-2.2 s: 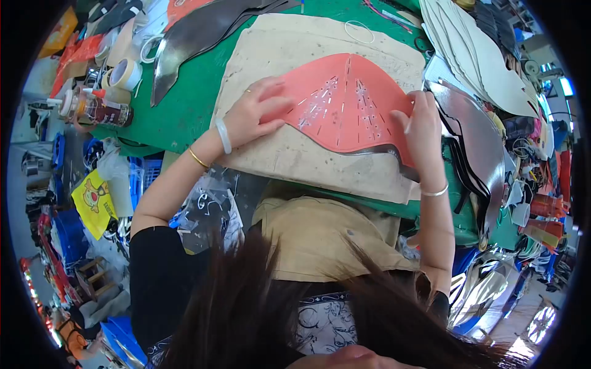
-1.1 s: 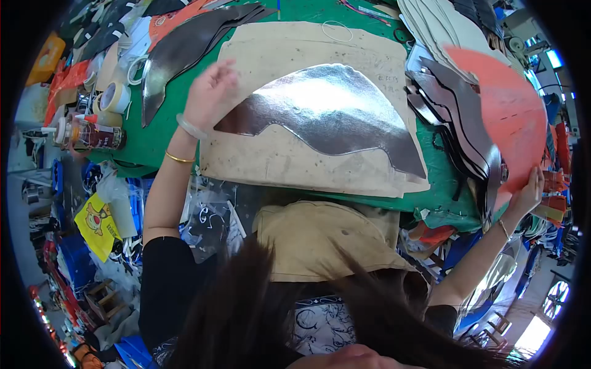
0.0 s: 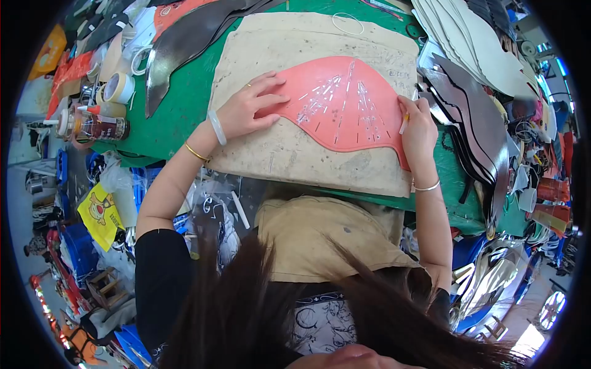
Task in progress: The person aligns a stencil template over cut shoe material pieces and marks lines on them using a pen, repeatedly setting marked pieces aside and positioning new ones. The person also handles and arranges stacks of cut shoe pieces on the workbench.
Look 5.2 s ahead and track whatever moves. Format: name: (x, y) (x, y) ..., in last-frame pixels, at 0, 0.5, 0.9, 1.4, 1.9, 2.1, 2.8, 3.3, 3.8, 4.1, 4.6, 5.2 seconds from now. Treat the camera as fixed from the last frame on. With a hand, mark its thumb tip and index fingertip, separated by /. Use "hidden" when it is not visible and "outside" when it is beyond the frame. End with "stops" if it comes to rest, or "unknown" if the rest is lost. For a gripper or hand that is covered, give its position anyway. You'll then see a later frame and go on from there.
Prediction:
red stencil template: (340, 103) (342, 104) (342, 104) (337, 102) (343, 79) (347, 76) (334, 125) (331, 125) (333, 124) (449, 97) (484, 127) (478, 61)
white and yellow marking pen: (405, 120) (403, 112) (400, 113) (367, 104) (337, 92) (334, 88) (427, 88) (416, 86) hidden hidden hidden hidden
silver shoe piece: hidden hidden hidden hidden hidden hidden (327, 66) (329, 66) (314, 70) (447, 33) (456, 72) (462, 100)
silver shoe piece: (183, 39) (183, 39) (183, 39) (183, 39) (183, 39) (183, 39) (183, 39) (183, 39) (167, 39) (184, 17) (323, 86) (298, 139)
left hand: (271, 117)/(285, 99) (274, 115)/(288, 102) (274, 115)/(290, 102) (272, 115)/(289, 102) (272, 117)/(289, 101) (274, 117)/(289, 103) (264, 144)/(279, 124) (205, 56)/(197, 39) (200, 42)/(197, 31) (174, 18)/(173, 9) (327, 140)/(354, 123) (192, 70)/(190, 55)
right hand: (408, 112)/(401, 99) (384, 113)/(386, 108) (377, 113)/(381, 113) (345, 104)/(349, 106) (317, 99)/(328, 102) (313, 97)/(324, 98) (401, 78)/(398, 79) (397, 80)/(397, 81) (397, 130)/(413, 115) (513, 149)/(516, 147) (492, 156)/(509, 155) (529, 104)/(526, 94)

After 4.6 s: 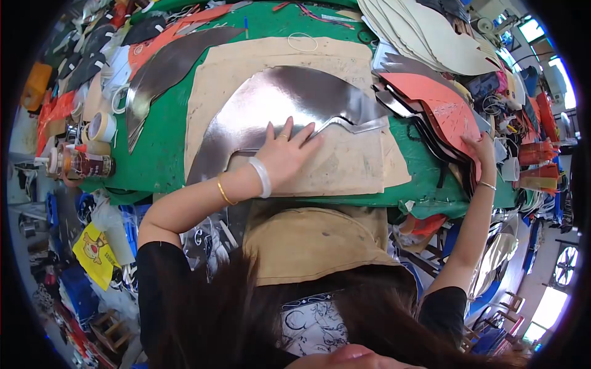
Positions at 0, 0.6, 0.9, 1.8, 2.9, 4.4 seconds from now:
red stencil template: (448, 111) (422, 47) (284, 121) (276, 114) (276, 114) (260, 104)
white and yellow marking pen: hidden hidden (332, 85) (316, 83) (322, 84) (267, 107)
silver shoe piece: (411, 66) (414, 88) stops
silver shoe piece: (282, 103) (268, 155) stops
left hand: (295, 152)/(317, 132) (167, 104)/(164, 91) (219, 151)/(216, 128) (229, 160)/(231, 142) stops
right hand: (462, 137)/(480, 131) (483, 74)/(479, 65) (315, 79)/(316, 72) (301, 76)/(302, 71) (303, 92)/(307, 92) (251, 121)/(262, 120)

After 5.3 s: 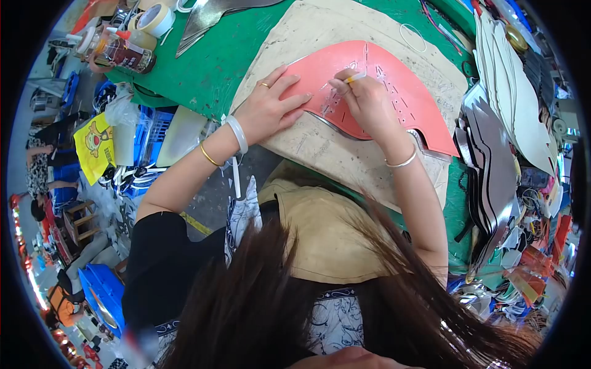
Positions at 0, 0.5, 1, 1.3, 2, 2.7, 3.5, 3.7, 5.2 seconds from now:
red stencil template: (356, 65) (366, 87) (514, 183) (514, 189) (360, 96) (357, 92) (360, 92) hidden hidden
white and yellow marking pen: (353, 78) hidden hidden hidden (428, 107) (423, 102) (417, 102) (417, 101) (359, 87)
silver shoe piece: (332, 127) (371, 139) (474, 133) (483, 165) (497, 151) stops
left hand: (295, 112)/(307, 95) (296, 110)/(302, 82) (289, 77)/(297, 53) (285, 73)/(291, 47) (293, 114)/(304, 91) (291, 108)/(302, 92) (295, 108)/(305, 94) unknown
right hand: (334, 84)/(341, 83) (421, 89)/(430, 85) (529, 232)/(525, 229) (530, 234)/(531, 233) (420, 93)/(422, 93) (416, 88)/(419, 88) (396, 97)/(399, 101) (397, 96)/(401, 102) (341, 92)/(343, 89)

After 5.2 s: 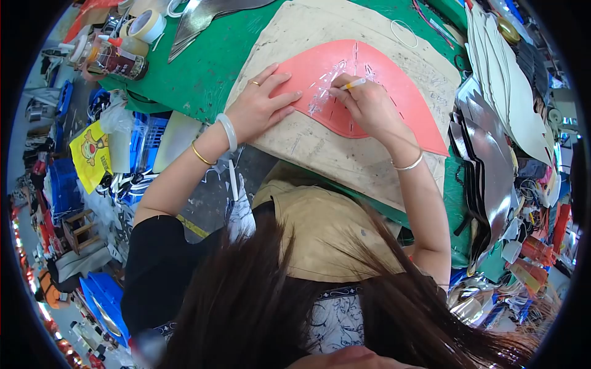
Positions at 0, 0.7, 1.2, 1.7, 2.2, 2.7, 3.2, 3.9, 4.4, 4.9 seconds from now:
red stencil template: hidden hidden (337, 89) (346, 149) (344, 152) (362, 155) (361, 166) (431, 194) (431, 198) (445, 211)
white and yellow marking pen: (351, 85) (337, 79) (367, 77) (429, 78) (431, 80) (424, 103) (448, 163) (464, 253) (464, 261) (476, 276)
silver shoe piece: (339, 74) (339, 74) (339, 74) (339, 74) (339, 74) (351, 74) (500, 172) (490, 159) stops
silver shoe piece: (201, 15) (201, 15) (201, 15) (201, 15) (201, 15) (201, 15) (201, 15) (201, 15) outside outside
right hand: (333, 90)/(335, 87) (323, 84)/(329, 84) (354, 79)/(355, 76) (411, 70)/(410, 73) (411, 72)/(410, 75) (412, 86)/(417, 86) (530, 205)/(534, 203) (457, 239)/(461, 231) (457, 248)/(461, 240) (471, 259)/(473, 253)

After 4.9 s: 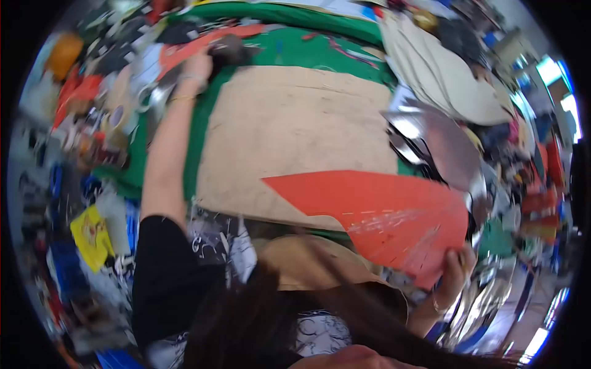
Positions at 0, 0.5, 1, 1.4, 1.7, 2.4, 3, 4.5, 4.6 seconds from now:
red stencil template: (406, 217) (369, 65) (306, 163) (309, 158) (310, 158) (311, 157) (312, 157) (304, 140) (304, 140)
white and yellow marking pen: (463, 261) (440, 160) (361, 152) (370, 149) (370, 151) (363, 153) (357, 160) (299, 153) (298, 150)
silver shoe piece: (217, 54) (309, 153) (312, 115) (312, 115) hidden hidden hidden hidden hidden
left hand: (207, 57)/(211, 48) (340, 191)/(358, 176) (268, 193)/(275, 171) (259, 193)/(263, 173) (258, 187)/(263, 171) (258, 186)/(269, 171) stops
right hand: (450, 248)/(451, 242) (427, 135)/(416, 126) (348, 142)/(350, 134) (356, 139)/(359, 131) (356, 138)/(360, 132) (343, 157)/(348, 155) (338, 161)/(341, 160) (287, 160)/(291, 157) (286, 160)/(290, 157)

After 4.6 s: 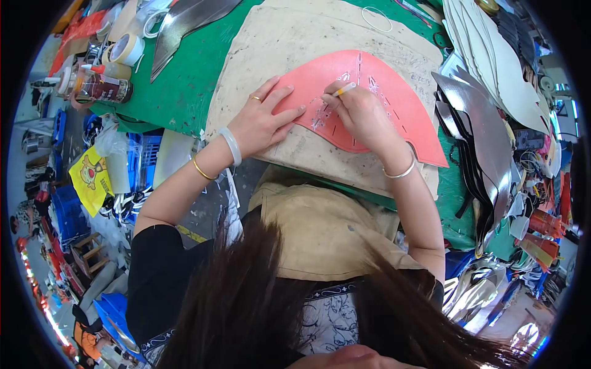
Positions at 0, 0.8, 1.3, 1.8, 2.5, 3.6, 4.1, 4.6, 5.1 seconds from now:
red stencil template: (349, 81) (355, 77) (518, 157) (531, 299) (549, 271) (353, 119) stops
white and yellow marking pen: (343, 90) (436, 138) (545, 204) hidden hidden (415, 131) stops
silver shoe piece: hidden (276, 114) (466, 120) (483, 133) stops
silver shoe piece: (185, 18) (185, 18) (185, 18) outside (537, 174) (330, 65) stops
right hand: (326, 99)/(330, 97) (422, 109)/(433, 110) (535, 202)/(534, 199) (517, 289)/(517, 284) (532, 255)/(536, 241) (413, 117)/(408, 104) stops

